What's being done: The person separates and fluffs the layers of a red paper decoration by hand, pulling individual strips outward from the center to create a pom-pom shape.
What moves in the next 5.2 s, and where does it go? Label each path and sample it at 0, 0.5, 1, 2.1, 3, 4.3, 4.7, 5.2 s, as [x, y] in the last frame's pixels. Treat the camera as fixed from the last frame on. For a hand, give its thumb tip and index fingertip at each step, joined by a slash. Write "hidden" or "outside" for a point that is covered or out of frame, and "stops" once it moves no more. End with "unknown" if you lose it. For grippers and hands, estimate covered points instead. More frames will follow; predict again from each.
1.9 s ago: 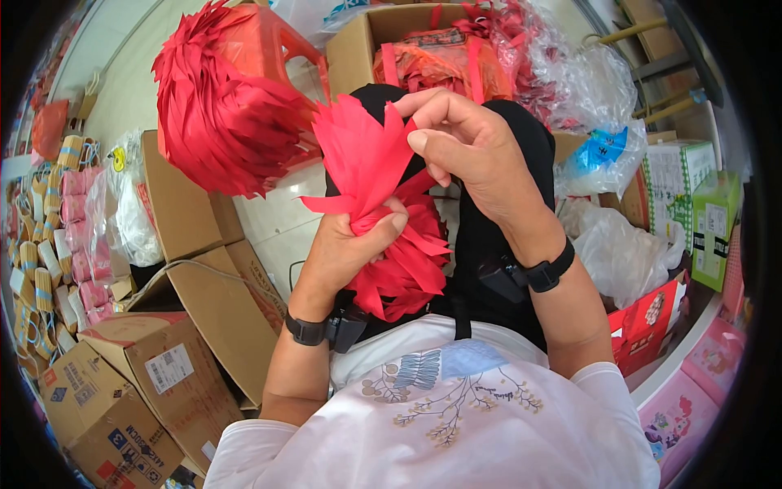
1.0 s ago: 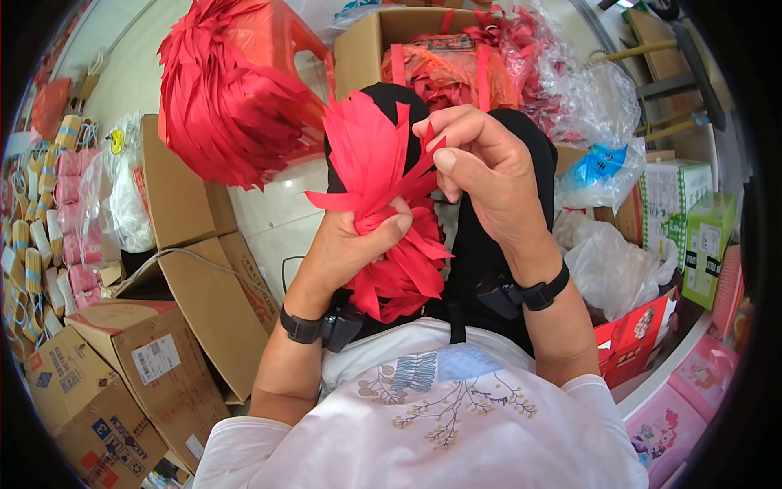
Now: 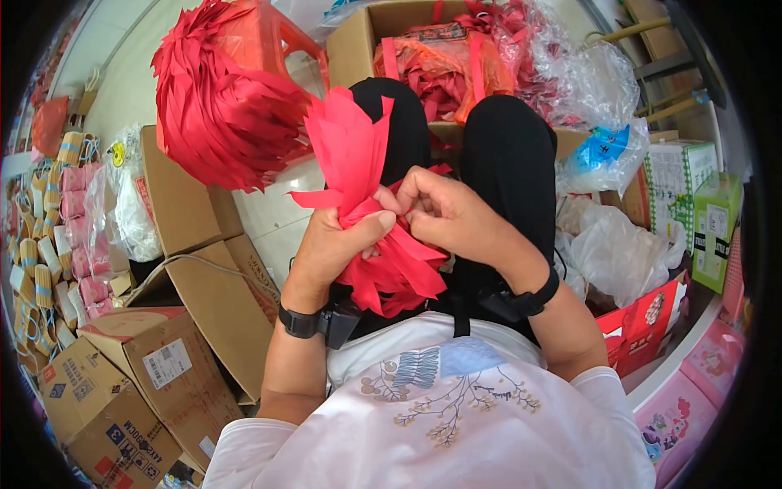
left hand: [388, 216]/[393, 203] [396, 215]/[396, 212] [395, 215]/[397, 211] [386, 206]/[392, 196] [389, 205]/[394, 194] [386, 208]/[394, 201] [389, 204]/[393, 198] [379, 213]/[384, 190]
right hand: [412, 221]/[408, 213] [400, 157]/[387, 164] [399, 170]/[402, 169] [430, 181]/[423, 174] [427, 148]/[411, 153] [412, 157]/[397, 157] [437, 147]/[427, 150] [418, 216]/[417, 211]

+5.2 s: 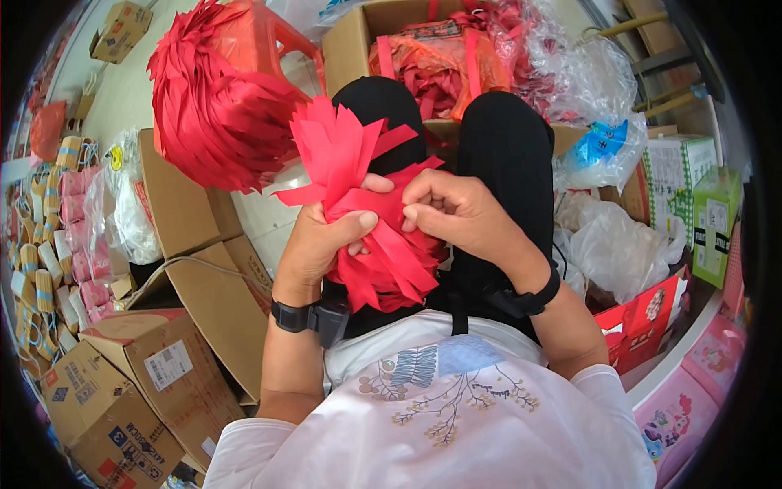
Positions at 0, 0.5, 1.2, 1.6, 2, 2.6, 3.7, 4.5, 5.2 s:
bundle of red ribbon strips: [360, 203] [362, 201] [362, 200] [363, 201] [360, 200] [359, 204] [367, 201] [355, 205] [346, 189]
left hand: [374, 212]/[379, 189] [379, 209]/[380, 196] [382, 211]/[385, 199] [383, 211]/[386, 198] [373, 210]/[377, 193] [356, 209]/[364, 200] [368, 210]/[374, 197] [369, 211]/[378, 200] [369, 183]/[375, 176]
right hand: [414, 215]/[412, 210] [417, 163]/[393, 161] [402, 178]/[398, 175] [408, 185]/[402, 169] [433, 176]/[422, 162] [423, 175]/[413, 177] [416, 158]/[401, 153] [378, 220]/[367, 182] [413, 194]/[400, 179]

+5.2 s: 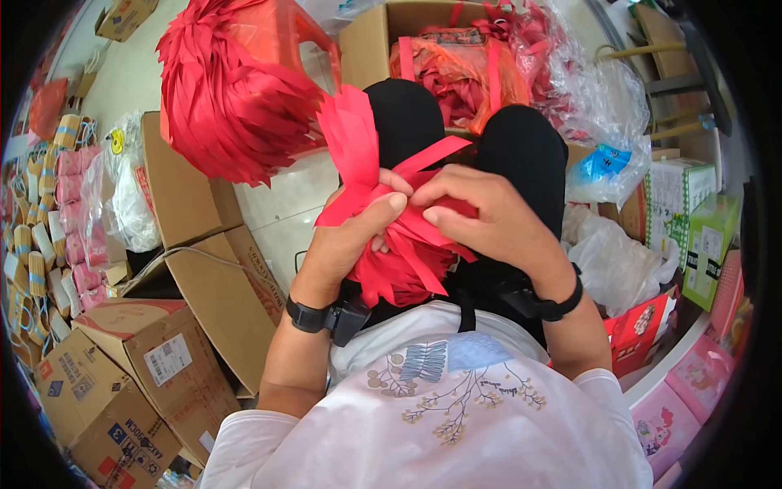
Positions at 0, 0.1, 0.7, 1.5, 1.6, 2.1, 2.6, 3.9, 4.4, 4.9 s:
bundle of red ribbon strips: [376, 202] [377, 197] [382, 190] [380, 181] [382, 180] [382, 181] [388, 180] stops
left hand: [401, 198]/[404, 190] [406, 194]/[408, 191] [403, 185]/[409, 182] [406, 194]/[408, 194] [406, 193]/[408, 193] [397, 180]/[406, 176] [404, 189]/[409, 188] stops
right hand: [443, 213]/[432, 197] [433, 206]/[423, 172] [430, 160]/[424, 160] [399, 121]/[390, 113] [396, 130]/[391, 128] [444, 173]/[436, 174] [625, 434]/[571, 456] [450, 88]/[438, 93] [415, 97]/[407, 103] [408, 105]/[409, 115]

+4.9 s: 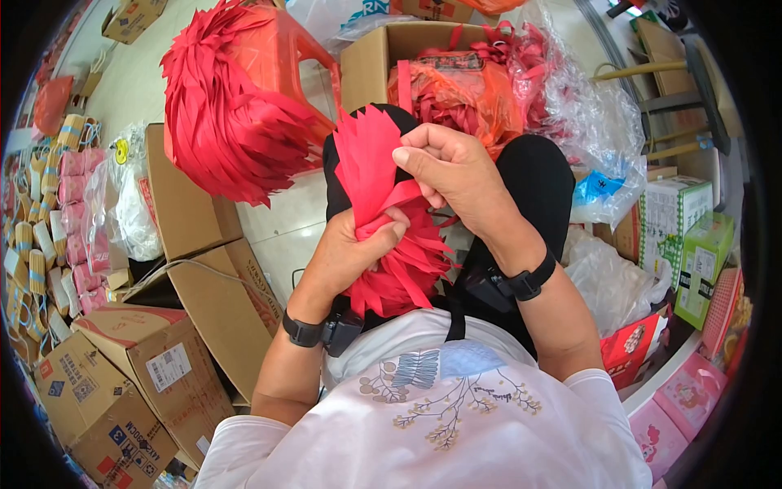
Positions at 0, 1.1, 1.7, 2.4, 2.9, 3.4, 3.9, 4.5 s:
right hand: [398, 151]/[399, 158] [448, 165]/[439, 152] [414, 165]/[416, 153] [411, 154]/[404, 142] [432, 180]/[429, 178] [433, 196]/[426, 187] [421, 157]/[415, 160] [423, 184]/[423, 185]

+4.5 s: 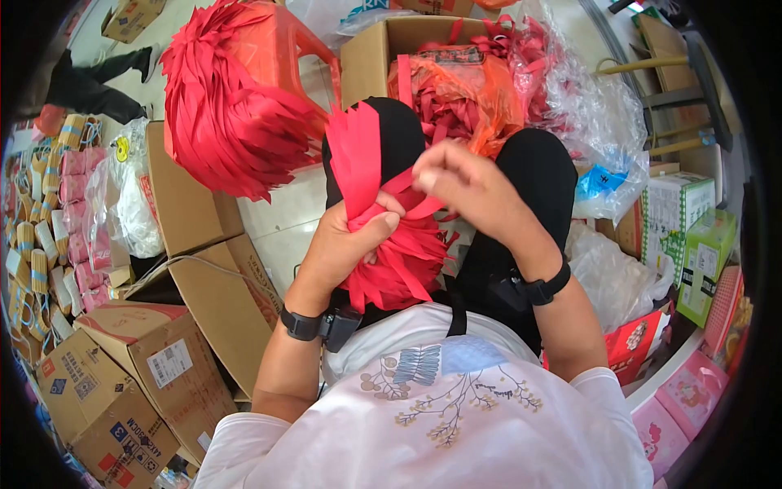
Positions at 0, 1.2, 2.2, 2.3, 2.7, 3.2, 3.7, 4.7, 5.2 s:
right hand: [422, 176]/[422, 177] [444, 136]/[431, 143] [448, 145]/[425, 143] [452, 154]/[428, 153] [460, 159]/[427, 160] [441, 183]/[425, 189] [418, 155]/[418, 161] [401, 156]/[400, 154] [420, 204]/[425, 196]

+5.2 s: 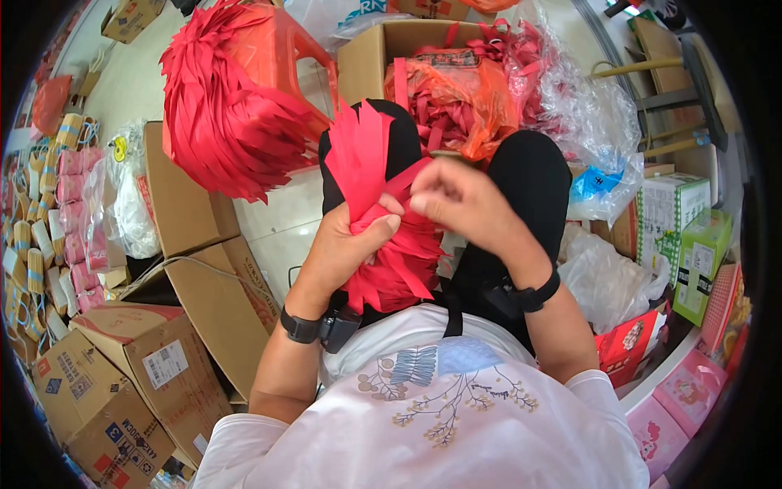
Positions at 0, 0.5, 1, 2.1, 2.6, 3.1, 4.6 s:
right hand: [416, 203]/[420, 195] [414, 117]/[411, 120] [402, 123]/[396, 123] [419, 138]/[412, 136] [428, 179]/[420, 184] [434, 125]/[414, 153] [410, 125]/[410, 141]

